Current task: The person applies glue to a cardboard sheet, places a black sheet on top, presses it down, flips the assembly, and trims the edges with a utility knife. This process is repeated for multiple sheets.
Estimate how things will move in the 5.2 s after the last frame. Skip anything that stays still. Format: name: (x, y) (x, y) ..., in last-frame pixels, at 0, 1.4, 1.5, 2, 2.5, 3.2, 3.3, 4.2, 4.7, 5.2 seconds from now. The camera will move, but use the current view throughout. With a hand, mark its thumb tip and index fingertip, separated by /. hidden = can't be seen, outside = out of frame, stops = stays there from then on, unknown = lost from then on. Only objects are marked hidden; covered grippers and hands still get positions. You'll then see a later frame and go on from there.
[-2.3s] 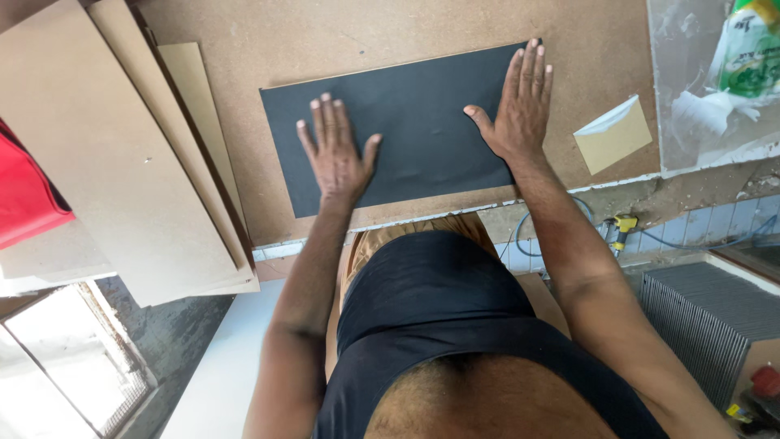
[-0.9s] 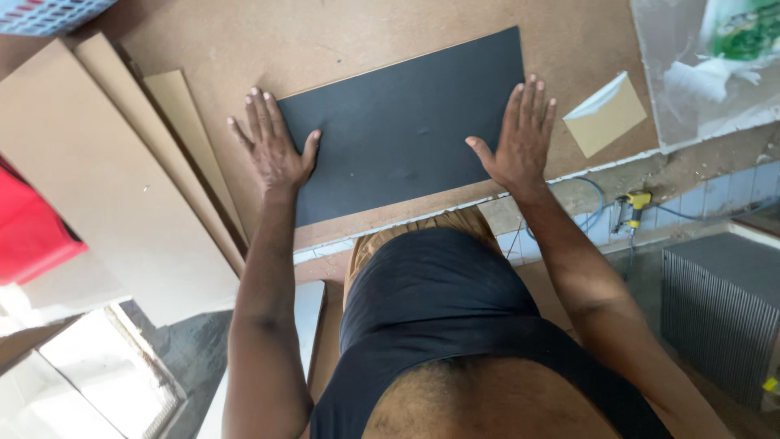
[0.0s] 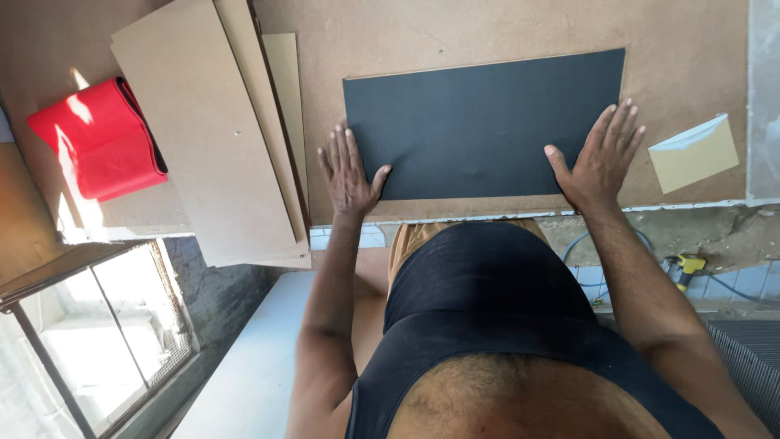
cardboard sheet faced with black paper: (481, 128) (444, 111) (442, 112) (437, 100) (435, 91) (438, 93) (440, 88) (499, 129) (426, 90) (423, 115)
teal and red utility knife: hidden outside outside (615, 72) (583, 33) (585, 84) (586, 127) (709, 215) (744, 176) (562, 84)
left hand: (387, 161)/(344, 128) (471, 163)/(492, 125) (472, 160)/(496, 128) (539, 133)/(531, 71) (541, 111)/(557, 18) (541, 110)/(558, 16) (542, 110)/(560, 13) (523, 94)/(507, 70) (389, 106)/(359, 111) (475, 123)/(435, 48)
right hand: (550, 144)/(616, 104) outside outside (629, 59)/(612, 53) (585, 33)/outside (586, 81)/(595, 45) (587, 127)/(595, 97) (717, 204)/(739, 180) (747, 179)/(761, 148) (557, 83)/(557, 45)

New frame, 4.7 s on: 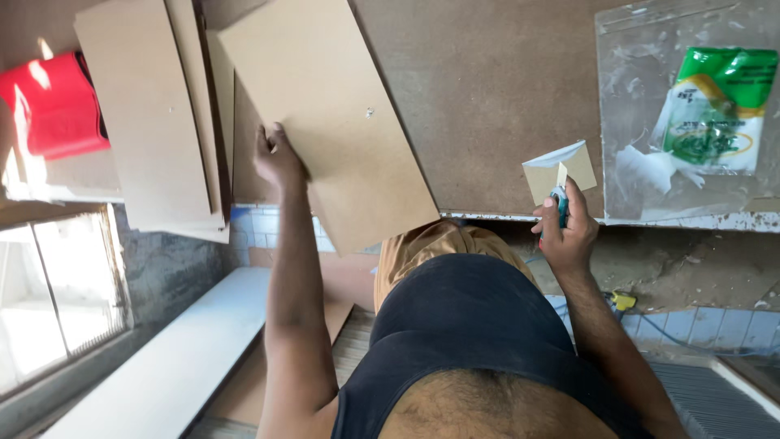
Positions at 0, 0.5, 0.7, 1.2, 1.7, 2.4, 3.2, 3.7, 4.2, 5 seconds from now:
cardboard sheet faced with black paper: (331, 116) (329, 132) (321, 125) (317, 121) (316, 121) (334, 148) (271, 137) (243, 60) (384, 8) outside
teal and red utility knife: (561, 202) (427, 117) (377, 71) (354, 46) (369, 56) (464, 252) (424, 208) (451, 200) stops
left hand: (276, 122)/(256, 125) (373, 147)/(338, 83) (365, 150)/(339, 82) (337, 133)/(344, 82) (361, 150)/(340, 83) (362, 143)/(331, 94) (288, 248)/(288, 233) (243, 200)/(240, 187) (234, 172)/(245, 160) (213, 147)/(224, 131)
right hand: (548, 202)/(560, 177) (413, 114)/(414, 84) (365, 65)/(363, 36) (347, 47)/(339, 24) (353, 53)/(364, 47) (450, 250)/(440, 230) (396, 172)/(382, 159) (662, 211)/(680, 202) outside outside

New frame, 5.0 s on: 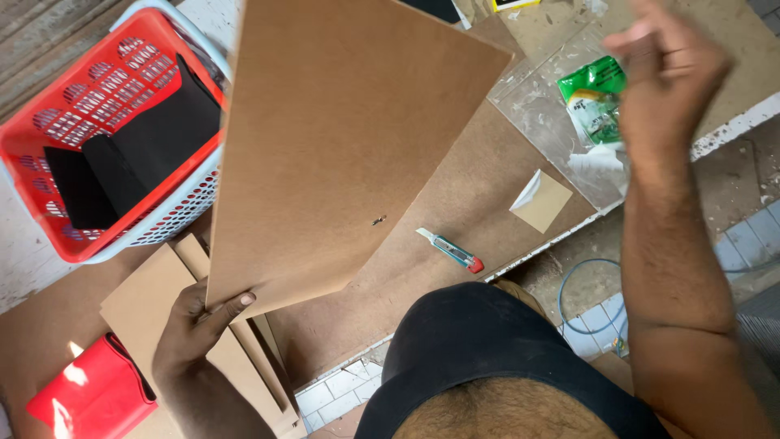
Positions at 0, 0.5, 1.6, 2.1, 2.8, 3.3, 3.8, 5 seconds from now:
cardboard sheet faced with black paper: (335, 134) (177, 30) outside outside outside (460, 26) stops
teal and red utility knife: (452, 250) (452, 250) (452, 250) (452, 250) (443, 234) (400, 133) stops
small glue spreader card: (540, 201) (540, 201) (540, 201) (540, 201) (540, 201) (536, 209) (525, 203) (558, 182)
plain cardboard sheet: (152, 311) (152, 311) (152, 311) (152, 311) (178, 296) (222, 298) (390, 229) (453, 226)
left hand: (248, 300)/(253, 284) (238, 225)/(228, 238) (292, 122)/(256, 94) (291, 117)/(255, 105) (247, 295)/(197, 321) (238, 350)/(225, 337) (342, 277)/(341, 263) (445, 298)/(426, 270)
right hand: (640, 29)/(628, 28) (505, 72)/(525, 17) (447, 47)/(465, 13) (448, 38)/(460, 6) (442, 252)/(438, 216) (527, 238)/(569, 206) (518, 238)/(557, 199) (575, 193)/(577, 186)

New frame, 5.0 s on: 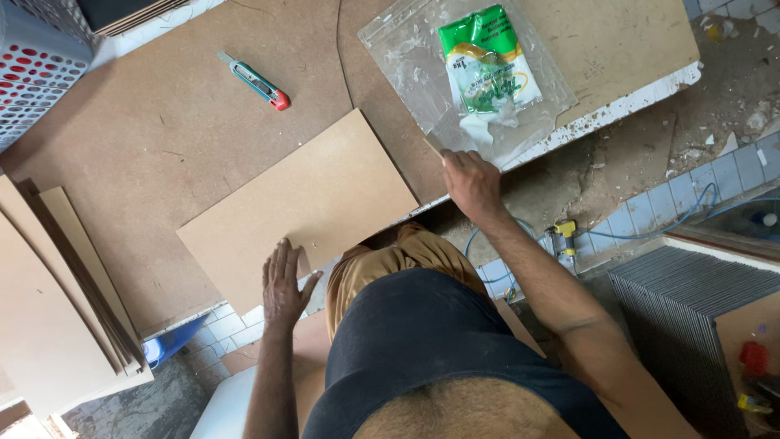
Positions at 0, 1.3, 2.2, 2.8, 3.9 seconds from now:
small glue spreader card: (436, 146) (264, 316) (326, 289) (293, 333) (339, 272)
plain cardboard sheet: (299, 210) (250, 306) (164, 274) (206, 251) (223, 244)
left hand: (318, 274)/(296, 247) (264, 270)/(239, 239) (256, 298)/(255, 318) (254, 268)/(226, 230) (282, 278)/(264, 245)
right hand: (449, 162)/(452, 153) (303, 304)/(297, 296) (348, 288)/(350, 277) (319, 327)/(312, 317) (360, 277)/(365, 276)

